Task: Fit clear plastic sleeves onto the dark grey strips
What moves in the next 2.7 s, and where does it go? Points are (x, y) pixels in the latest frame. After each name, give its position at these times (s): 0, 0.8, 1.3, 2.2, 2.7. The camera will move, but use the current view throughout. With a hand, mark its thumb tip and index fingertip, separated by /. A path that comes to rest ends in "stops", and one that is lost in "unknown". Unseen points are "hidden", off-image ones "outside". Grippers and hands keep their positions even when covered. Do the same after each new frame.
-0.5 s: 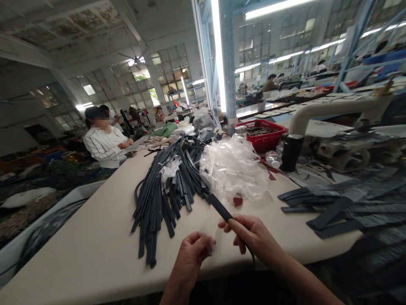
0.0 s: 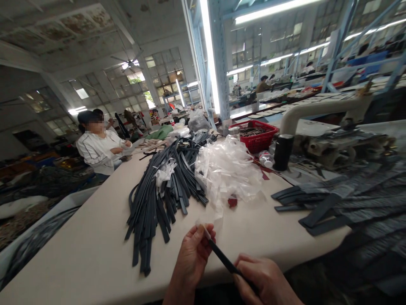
dark grey strip: (227, 263) (229, 261) (229, 261) (232, 259) (225, 238)
left hand: (205, 225)/(204, 226) (207, 226)/(206, 225) (204, 225)/(203, 226) (206, 227)/(208, 228) (213, 227)/(215, 231)
right hand: (235, 274)/(244, 292) (236, 273)/(242, 289) (236, 272)/(241, 289) (237, 270)/(241, 288) (220, 246)/(222, 248)

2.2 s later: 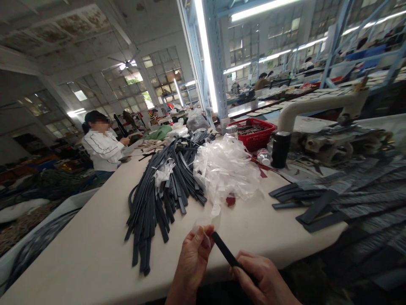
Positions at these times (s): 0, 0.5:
dark grey strip: (229, 257) (222, 237)
right hand: (233, 267)/(238, 285) (217, 245)/(219, 247)

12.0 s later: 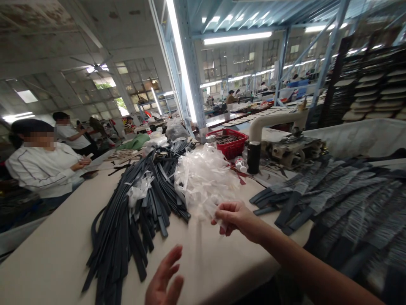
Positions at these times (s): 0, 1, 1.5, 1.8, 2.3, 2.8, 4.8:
clear plastic sleeve: (202, 222) (173, 252) (130, 278) (105, 293) outside (115, 289) (119, 293)
dark grey strip: hidden hidden hidden hidden (183, 221) (187, 223) outside
bunch of dark grey strips: (176, 202) (176, 202) (171, 195) (171, 194) (172, 212) (178, 216) (178, 227)
left hand: (175, 275)/(175, 252) (194, 279)/(203, 290) unknown
right hand: (213, 212)/(216, 219) (175, 241)/(180, 249) (178, 215)/(179, 213) (179, 213)/(182, 210) (202, 233)/(200, 234) (201, 231)/(203, 244) outside

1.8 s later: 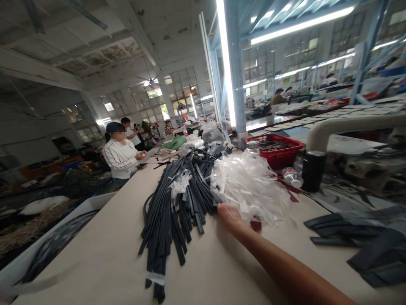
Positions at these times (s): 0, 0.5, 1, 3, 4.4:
clear plastic sleeve: (162, 262) (123, 271) (166, 262) (169, 267) (159, 276)
dark grey strip: hidden (220, 224) (225, 228) outside outside
bunch of dark grey strips: (209, 195) (212, 212) (218, 218) (220, 228) (220, 228)
right hand: (216, 215)/(218, 213) (241, 242)/(238, 243) (240, 240)/(242, 254) outside outside/(203, 289)

